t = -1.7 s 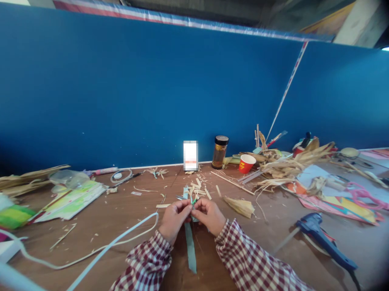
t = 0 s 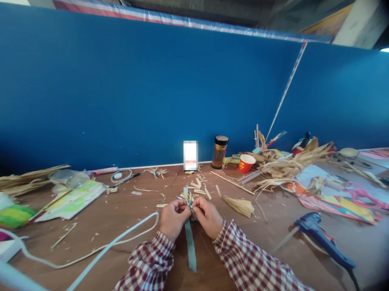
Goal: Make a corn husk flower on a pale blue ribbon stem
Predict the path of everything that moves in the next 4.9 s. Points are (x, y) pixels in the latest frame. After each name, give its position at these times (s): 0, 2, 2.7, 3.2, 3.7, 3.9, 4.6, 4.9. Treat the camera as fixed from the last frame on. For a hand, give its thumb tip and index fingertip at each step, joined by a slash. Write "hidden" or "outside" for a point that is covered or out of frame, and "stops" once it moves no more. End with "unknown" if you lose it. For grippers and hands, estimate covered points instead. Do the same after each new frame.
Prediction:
left hand: (194, 210)/(191, 203) (189, 203)/(183, 204) (188, 202)/(183, 203) (187, 200)/(184, 203) (184, 208)/(180, 209) (183, 208)/(180, 209) (190, 211)/(186, 210) (191, 212)/(188, 209)

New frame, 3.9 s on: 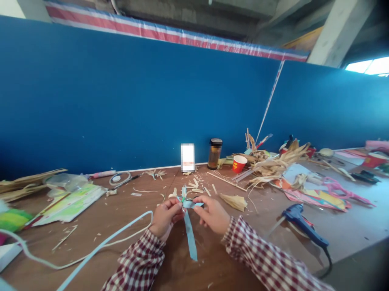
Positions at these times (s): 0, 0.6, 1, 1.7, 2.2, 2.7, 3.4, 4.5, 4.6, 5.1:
right hand: (193, 207)/(192, 203) (190, 208)/(190, 210) (191, 207)/(191, 210) (190, 210)/(188, 212) (191, 210)/(189, 214) (188, 217)/(185, 211) (185, 228)/(182, 206) (190, 205)/(187, 203) (189, 205)/(188, 206) (187, 208)/(188, 208)

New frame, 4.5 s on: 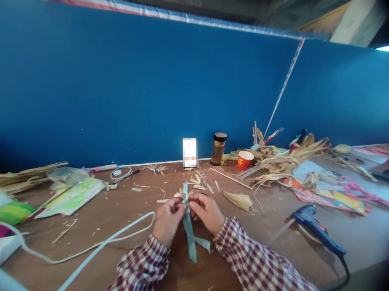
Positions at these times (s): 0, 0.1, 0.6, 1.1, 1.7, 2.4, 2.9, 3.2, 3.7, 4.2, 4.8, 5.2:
corn husk flower with pale blue ribbon stem: (187, 202) (187, 203) (186, 205) (189, 205) (189, 207) (189, 206) (189, 207) (189, 207) (189, 207) (192, 208) (191, 209) (191, 211)
left hand: (188, 204)/(186, 200) (188, 204)/(182, 195) (189, 206)/(183, 196) (191, 207)/(183, 191) (192, 209)/(187, 198) (187, 208)/(188, 207) (191, 211)/(189, 213) (190, 209)/(188, 214) (192, 211)/(188, 219) (194, 210)/(191, 217) (194, 218)/(193, 220) (194, 221)/(194, 225)
right hand: (190, 203)/(188, 201) (189, 204)/(188, 204) (187, 207)/(188, 206) (190, 204)/(192, 208) (190, 204)/(193, 208) (190, 203)/(193, 207) (189, 205)/(192, 209) (190, 205)/(188, 204) (189, 206)/(189, 201) (191, 204)/(192, 200) (191, 210)/(189, 201) (191, 212)/(190, 202)

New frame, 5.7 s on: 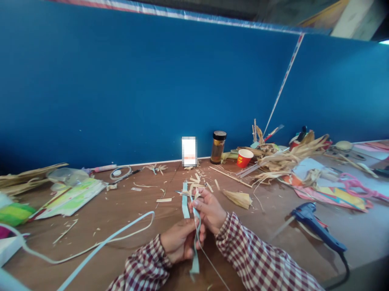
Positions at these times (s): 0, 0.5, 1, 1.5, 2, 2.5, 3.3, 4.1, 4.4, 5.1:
left hand: (200, 217)/(204, 230) (181, 201)/(178, 192) (194, 210)/(188, 211) (195, 211)/(191, 213) (194, 211)/(193, 213) (192, 207)/(190, 212) (191, 207)/(189, 209) (191, 207)/(189, 210) (189, 206)/(187, 209) (192, 209)/(190, 210)
right hand: (193, 202)/(196, 195) (194, 199)/(200, 190) (191, 204)/(196, 193) (190, 205)/(194, 192) (190, 205)/(197, 180) (189, 203)/(189, 190) (190, 203)/(190, 202) (189, 203)/(190, 203) (188, 205)/(190, 208) (187, 204)/(192, 207)

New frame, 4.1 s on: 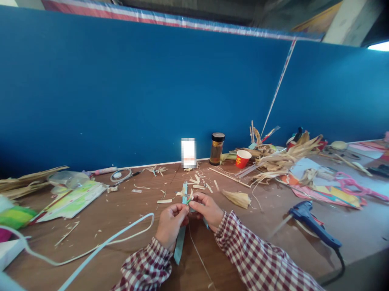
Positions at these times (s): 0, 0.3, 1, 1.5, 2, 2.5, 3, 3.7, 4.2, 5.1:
corn husk flower with pale blue ribbon stem: (188, 205) (188, 206) (188, 206) (188, 206) (190, 206) (187, 204) (186, 203) (184, 208) (184, 218) (180, 215)
pale blue ribbon strip: (182, 232) (182, 232) (182, 232) (182, 232) (182, 232) (182, 232) (182, 232) (182, 232) (182, 232) (183, 224)
left hand: (192, 207)/(190, 210) (189, 206)/(187, 209) (192, 209)/(191, 210) (192, 208)/(190, 211) (194, 210)/(191, 212) (190, 208)/(189, 207) (190, 208)/(189, 207) (186, 209)/(184, 209) (188, 220)/(185, 220) (185, 220)/(182, 218)
right hand: (189, 203)/(190, 203) (188, 205)/(191, 209) (188, 204)/(192, 207) (189, 202)/(192, 206) (189, 201)/(195, 205) (188, 206)/(190, 207) (189, 204)/(190, 207) (207, 197)/(205, 195) (222, 209)/(219, 205) (190, 213)/(184, 210)

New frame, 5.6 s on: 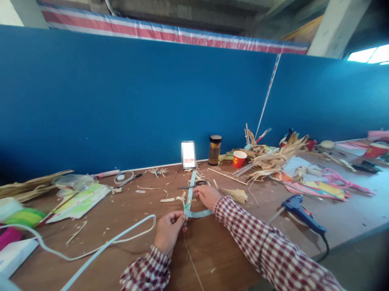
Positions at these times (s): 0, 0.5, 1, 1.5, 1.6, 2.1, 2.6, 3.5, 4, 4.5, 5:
corn husk flower with pale blue ribbon stem: (185, 212) (187, 213) (187, 213) (188, 214) (187, 214) (190, 214) (192, 216) (192, 219) stops
left hand: (189, 214)/(187, 215) (191, 215)/(188, 216) (190, 215)/(187, 216) (189, 217)/(188, 217) (189, 217)/(188, 218) (193, 217)/(192, 217) (195, 220)/(194, 222) (185, 236)/(196, 229) (185, 244)/(198, 228) stops
right hand: (200, 193)/(192, 192) (193, 213)/(192, 212) (201, 214)/(200, 208) (227, 206)/(223, 203) (220, 215)/(216, 211) (202, 226)/(201, 216) (192, 217)/(194, 219) (194, 223)/(196, 223) (197, 223)/(198, 221) (258, 247)/(252, 240) (302, 217)/(302, 211)

